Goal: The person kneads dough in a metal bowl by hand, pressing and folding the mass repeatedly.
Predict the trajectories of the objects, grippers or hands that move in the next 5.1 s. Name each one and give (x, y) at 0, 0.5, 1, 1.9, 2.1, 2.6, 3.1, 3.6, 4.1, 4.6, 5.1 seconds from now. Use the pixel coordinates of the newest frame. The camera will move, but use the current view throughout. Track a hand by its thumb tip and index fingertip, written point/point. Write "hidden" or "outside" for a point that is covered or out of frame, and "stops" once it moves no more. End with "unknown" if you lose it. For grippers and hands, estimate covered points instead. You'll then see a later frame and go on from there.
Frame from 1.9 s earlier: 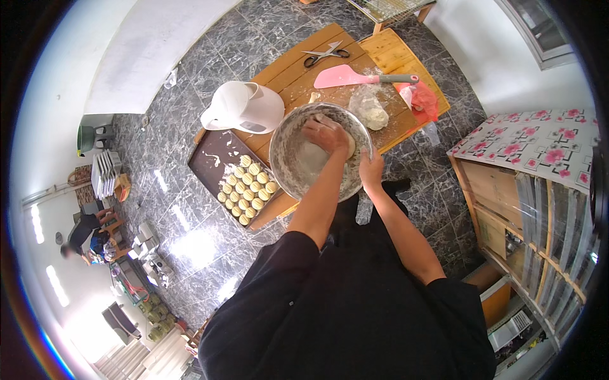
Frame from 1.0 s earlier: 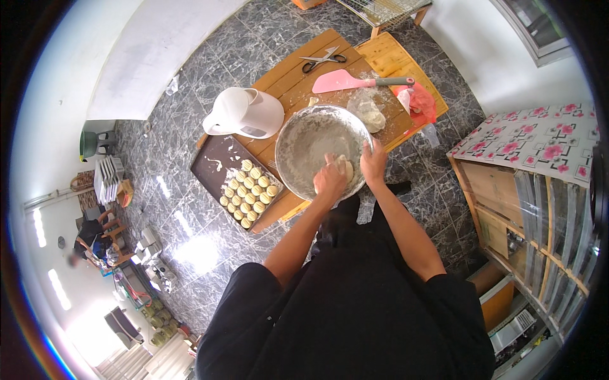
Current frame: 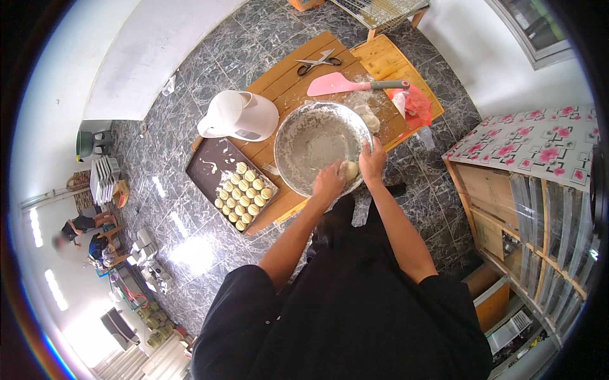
floury metal mixing bowl: (324, 150) (318, 157) (318, 152) (312, 158) (317, 156) (323, 154) (326, 150) (321, 149) (334, 151) stops
pale dough ball: (347, 171) (341, 143) (346, 140) (327, 160) (340, 164) (329, 166) (331, 168) (321, 167) (342, 176) (327, 167) (344, 179)
left hand: (346, 169)/(338, 162) (331, 131)/(324, 125) (342, 141)/(324, 128) (320, 150)/(315, 140) (345, 164)/(338, 151) (336, 170)/(322, 162) (334, 174)/(324, 164) (305, 175)/(290, 157) (304, 176)/(281, 153) (303, 174)/(277, 154) (303, 169)/(277, 145)
right hand: (365, 141)/(367, 136) (360, 152)/(363, 151) (360, 149)/(362, 145) (354, 150)/(355, 145) (359, 150)/(361, 145) (364, 148)/(366, 144) (368, 144)/(370, 138) (324, 145)/(321, 126) (326, 163)/(331, 163) (313, 137)/(316, 122) (339, 170)/(344, 167)

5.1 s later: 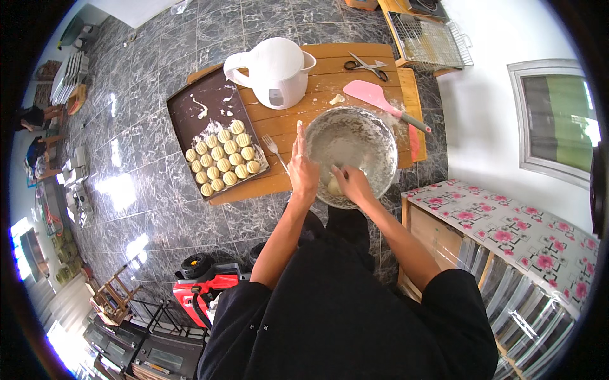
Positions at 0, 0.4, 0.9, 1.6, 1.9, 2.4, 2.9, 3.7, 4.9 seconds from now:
floury metal mixing bowl: (350, 158) (351, 158) (349, 152) (342, 155) (339, 157) (338, 157) (334, 152) (337, 147) (334, 137)
pale dough ball: (338, 185) (331, 171) (329, 166) (327, 173) (335, 189) (336, 169) (333, 180) (335, 153) (330, 169)
left hand: (309, 160)/(298, 123) (307, 158)/(300, 122) (306, 155)/(293, 121) (300, 154)/(298, 137) (297, 155)/(298, 137) (295, 158)/(295, 143) (291, 159)/(288, 145) (296, 162)/(292, 148) (295, 157)/(288, 144)
right hand: (337, 175)/(339, 172) (333, 136)/(336, 135) (322, 149)/(330, 134) (317, 161)/(322, 147) (325, 180)/(330, 184) (318, 142)/(326, 131) (314, 179)/(316, 165) (324, 147)/(329, 141) (329, 161)/(336, 166)

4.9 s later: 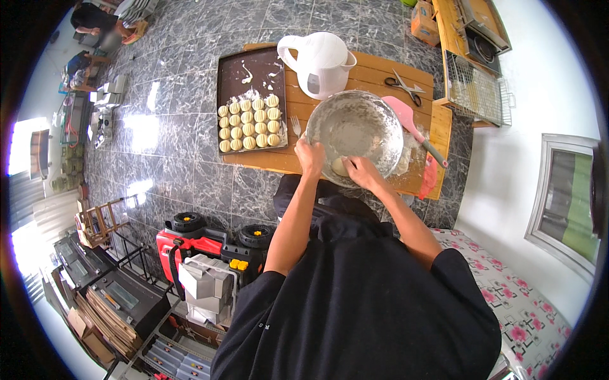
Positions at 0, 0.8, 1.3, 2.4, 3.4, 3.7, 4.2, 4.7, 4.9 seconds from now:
pale dough ball: (342, 166) (347, 144) (332, 143) (335, 140) (346, 147) (337, 130) (341, 132) (350, 148) (344, 143)
right hand: (343, 159)/(348, 166) (339, 116)/(342, 112) (323, 135)/(335, 117) (327, 142)/(335, 123) (348, 159)/(352, 165) (334, 128)/(334, 142) (347, 139)/(348, 122) (354, 147)/(359, 131) (339, 148)/(344, 126)

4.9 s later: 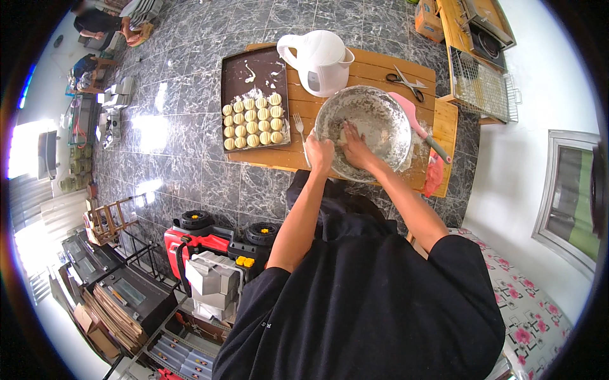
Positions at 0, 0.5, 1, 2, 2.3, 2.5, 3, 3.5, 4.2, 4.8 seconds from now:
pale dough ball: (347, 139) (340, 147) (349, 152) (340, 144) (351, 159) (354, 162) (347, 143) (344, 150) stops
right hand: (342, 144)/(347, 123) (339, 150)/(337, 138) (352, 165)/(344, 151) (339, 144)/(338, 126) (351, 168)/(347, 152) (355, 170)/(351, 155) (349, 145)/(348, 136) (346, 145)/(348, 132) (355, 152)/(353, 138) (342, 138)/(358, 122)

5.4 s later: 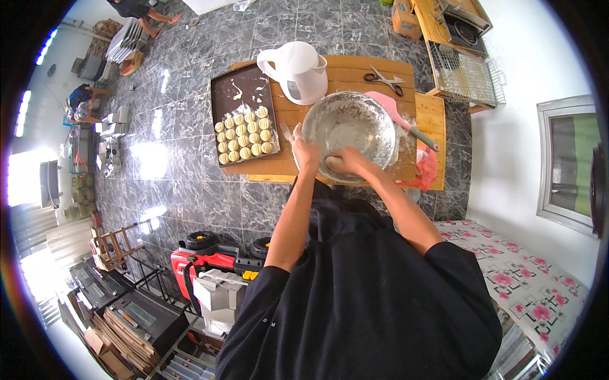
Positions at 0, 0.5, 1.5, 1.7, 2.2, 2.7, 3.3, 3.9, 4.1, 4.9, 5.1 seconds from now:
pale dough ball: (336, 163) (340, 123) (331, 127) (329, 128) (326, 129) (345, 140) (345, 134) (341, 140) (340, 145) stops
left hand: (311, 140)/(298, 122) (313, 145)/(306, 127) (313, 142)/(311, 131) (313, 141)/(311, 133) (312, 142)/(310, 131) (315, 141)/(312, 129) (315, 141)/(311, 130) (314, 141)/(312, 131) (313, 140)/(311, 131) (315, 142)/(302, 127) (316, 141)/(299, 124)
right hand: (330, 163)/(327, 155) (345, 131)/(346, 118) (319, 132)/(349, 114) (317, 138)/(344, 115) (322, 138)/(335, 121) (343, 136)/(343, 117) (334, 151)/(342, 129) (342, 147)/(347, 128) (342, 153)/(345, 134) (357, 151)/(357, 145) (386, 137)/(389, 132)

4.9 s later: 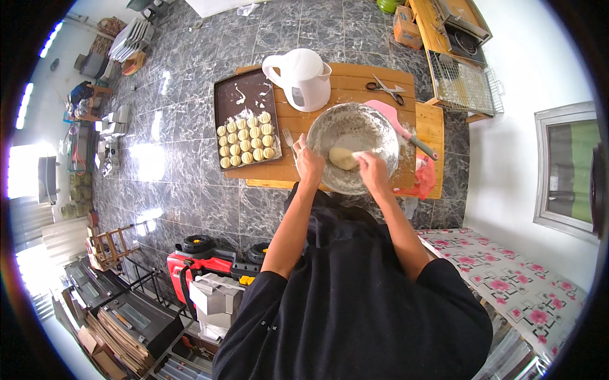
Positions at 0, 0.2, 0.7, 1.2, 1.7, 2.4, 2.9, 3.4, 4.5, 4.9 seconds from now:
floury metal mixing bowl: (353, 148) (352, 150) (343, 149) (341, 150) stops
left hand: (317, 149)/(303, 134) (317, 148)/(301, 131) (347, 155)/(347, 155) (344, 166)/(350, 149) (342, 134)/(343, 142) (358, 146)/(354, 136) (352, 136)/(349, 136) (325, 114)/(345, 121) (340, 158)/(339, 148) (334, 167)/(333, 145)
right hand: (358, 159)/(358, 153) (387, 145)/(389, 140) (382, 143)/(389, 129) (381, 149)/(386, 136) (378, 150)/(383, 138) stops

